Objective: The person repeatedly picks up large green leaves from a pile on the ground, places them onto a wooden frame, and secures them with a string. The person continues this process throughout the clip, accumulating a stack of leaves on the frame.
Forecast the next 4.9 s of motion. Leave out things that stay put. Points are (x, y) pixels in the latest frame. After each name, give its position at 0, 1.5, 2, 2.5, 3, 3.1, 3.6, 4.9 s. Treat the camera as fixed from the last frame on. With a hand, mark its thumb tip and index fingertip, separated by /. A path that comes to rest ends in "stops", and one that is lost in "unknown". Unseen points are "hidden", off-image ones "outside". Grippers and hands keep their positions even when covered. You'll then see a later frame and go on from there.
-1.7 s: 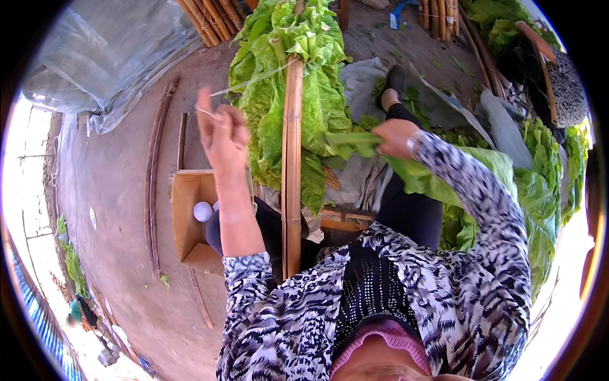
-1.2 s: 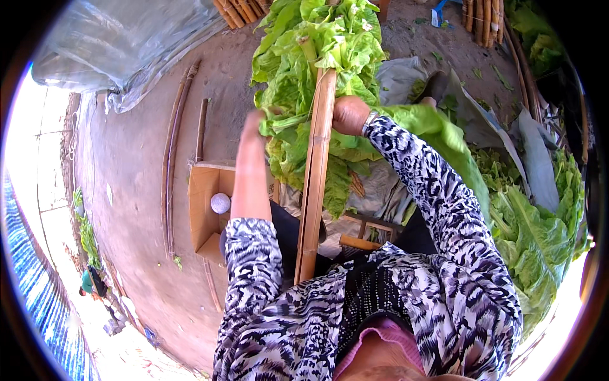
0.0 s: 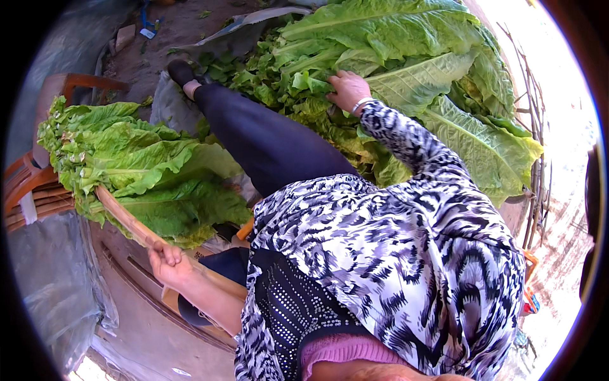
bamboo pole frame: (143, 233) (143, 233) (143, 233) (143, 233) (143, 233) (143, 233) (143, 233) (231, 272)
white string: hidden (226, 319) (156, 227) (127, 198) (127, 224) (132, 214) (128, 245) (217, 245)
bunch of green leaves: (400, 84) (326, 43) (261, 174) (123, 116) (161, 195) (169, 188) (174, 191) (174, 191)
left hand: (148, 249)/(147, 235) (194, 213)/(190, 200) (208, 221)/(201, 211) (145, 207)/(132, 195) (128, 230)/(131, 226) (135, 221)/(138, 219) (130, 264)/(129, 249) (322, 354)/(321, 354)
right hand: (333, 91)/(334, 80) (279, 79)/(277, 59) (228, 215)/(204, 194) (116, 181)/(108, 184) (130, 192)/(126, 164) (132, 183)/(137, 166) (160, 153)/(164, 147) (180, 273)/(180, 268)

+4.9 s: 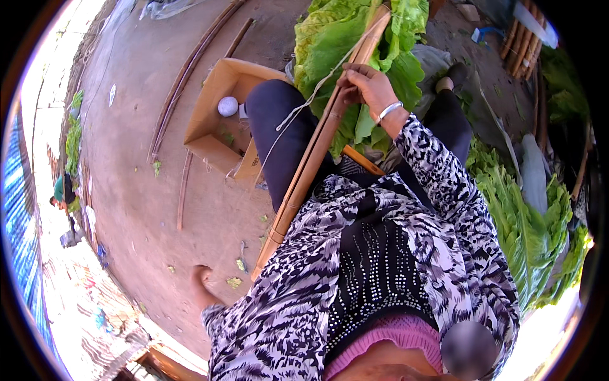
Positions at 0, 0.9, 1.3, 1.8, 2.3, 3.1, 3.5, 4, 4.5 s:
bamboo pole frame: (325, 129) (328, 84) stops
white string: (300, 110) (331, 41) (359, 46) (363, 46) (362, 48) (369, 50) (321, 46) (344, 12) hidden
bunch of green leaves: hidden (541, 208) (541, 215) (537, 212) (508, 239) (481, 149) (437, 127) (399, 53) (381, 56)
left hand: (201, 258)/(199, 256) (322, 47)/(330, 52) (347, 54)/(357, 58) (351, 54)/(361, 58) (353, 56)/(362, 60) (382, 85)/(378, 80) (312, 57)/(315, 68) (346, 2)/(339, 9) (386, 31)/(386, 24)
right hand: (350, 73)/(344, 72) (505, 175)/(506, 171) (521, 169)/(525, 163) (519, 162)/(521, 156) (471, 176)/(477, 173) (391, 110)/(396, 89) (387, 90)/(392, 84) (338, 43)/(336, 37) (360, 33)/(359, 29)

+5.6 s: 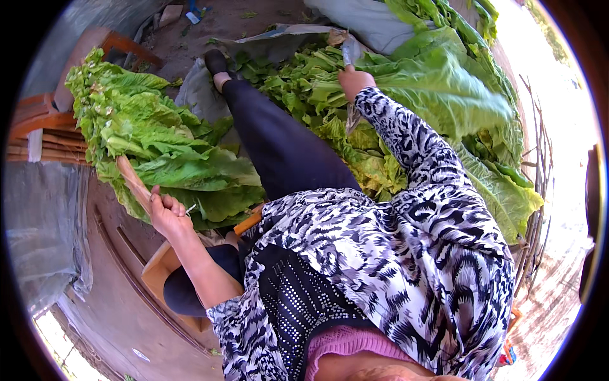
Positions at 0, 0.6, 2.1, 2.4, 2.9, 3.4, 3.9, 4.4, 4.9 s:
white string: (188, 210) (198, 308) (125, 191) (144, 195) (150, 187) (143, 195) (134, 203) (125, 212) (147, 245)
bunch of green leaves: (433, 88) (369, 41) (192, 166) (192, 166) (192, 166) (192, 166) hidden hidden hidden
bunch of green leaves: hidden hidden (396, 68) (419, 73) (486, 182) (483, 182) (298, 176) (232, 188) (232, 115)
left hand: (153, 195)/(157, 185) (152, 209)/(153, 201) (126, 205)/(135, 203) (150, 205)/(159, 198) (154, 204)/(161, 197) (153, 208)/(159, 201) (146, 212)/(161, 198) (137, 233)/(150, 215) (155, 262)/(164, 263)
right hand: (350, 84)/(345, 77) (279, 49)/(286, 22) (293, 94)/(285, 80) (356, 95)/(353, 83) (434, 126)/(435, 121) (429, 137)/(428, 132) (223, 161)/(216, 140) (197, 209)/(190, 195) (177, 198)/(175, 185)

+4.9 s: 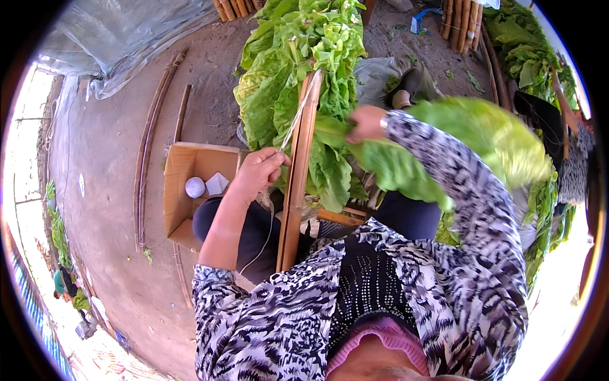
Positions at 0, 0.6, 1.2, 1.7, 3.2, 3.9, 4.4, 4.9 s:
bamboo pole frame: (300, 157) (300, 157) (300, 157) (300, 157) (300, 157) (300, 157) (384, 99) (353, 116)
white string: (290, 133) (301, 76) hidden hidden hidden (403, 78) stops
bunch of green leaves: (438, 148) (380, 116) (411, 122) (411, 122) hidden hidden hidden hidden
bunch of green leaves: hidden hidden (474, 294) (447, 340) (486, 121) (422, 94) (409, 105) hidden
orange wooden stool: (340, 218) (340, 218) (340, 218) (340, 218) (340, 218) (340, 218) (340, 218) (361, 174)
left hand: (279, 152)/(284, 161) (361, 65)/(351, 71) (430, 93)/(427, 97) (425, 90)/(423, 95) (429, 92)/(424, 92) (408, 73)/(405, 78) (410, 84)/(399, 90) (404, 83)/(396, 88)
right hand: (350, 138)/(351, 127) (308, 81)/(305, 76) (445, 183)/(450, 181) (421, 302)/(426, 308) (467, 121)/(468, 124) (419, 90)/(420, 99) (418, 105)/(422, 114) (365, 168)/(366, 181)

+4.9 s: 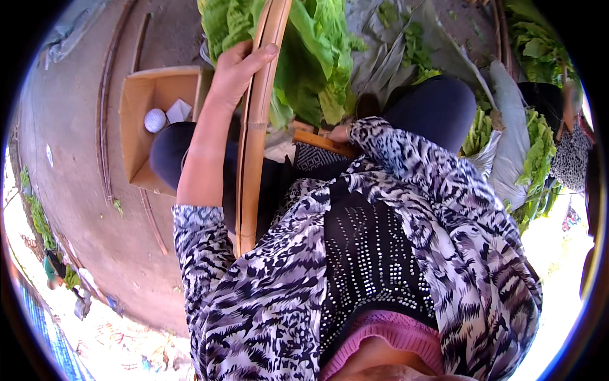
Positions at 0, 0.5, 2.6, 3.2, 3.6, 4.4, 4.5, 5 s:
bamboo pole frame: (255, 114) (270, 25) (239, 235) (273, 198) (278, 202) (279, 169) (275, 169) (275, 117)
white string: (267, 7) (271, 13) (148, 276) (148, 207) (215, 291) (247, 293) (248, 290) (252, 250)
orange wooden stool: (322, 143) (331, 164) (316, 184) stops
left hand: (273, 45)/(268, 49) (264, 48)/(262, 54) (149, 277)/(158, 276) (156, 319)/(161, 319) (234, 268)/(243, 250) (226, 319)/(227, 317) (217, 324)/(222, 320) (192, 88)/(179, 76)
right hand: (321, 136)/(333, 140) (317, 154)/(328, 158) (243, 126)/(225, 121) (275, 96)/(272, 92) (274, 106)/(268, 104) (289, 74)/(285, 72) (285, 71)/(281, 69) (293, 80)/(299, 70)

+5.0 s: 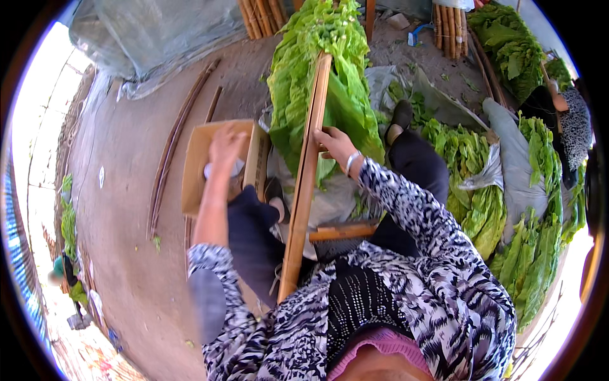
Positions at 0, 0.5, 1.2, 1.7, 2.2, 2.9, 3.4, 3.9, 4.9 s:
bamboo pole frame: (308, 157) (310, 132) stops
white string: (276, 281) (308, 221) (367, 98) (360, 95) (356, 98) (342, 94) (336, 92) (277, 47) (324, 84)
bunch of green leaves: hidden hidden (497, 314) (499, 318) (487, 324) (456, 206) (416, 168) (408, 163) (342, 126)
left hand: (246, 132)/(236, 123) (313, 78)/(313, 81) (313, 100)/(313, 100) (305, 96)/(306, 95) (303, 99)/(305, 99) (362, 124)/(364, 128) (359, 114)/(359, 114) (258, 54)/(259, 43) (368, 80)/(361, 86)
right hand: (321, 128)/(326, 126) (326, 95)/(323, 92) (478, 255)/(482, 250) (491, 261)/(494, 260) (472, 269)/(478, 268) (444, 162)/(438, 152) (379, 134)/(382, 128) (384, 153)/(381, 146) (321, 77)/(323, 80)

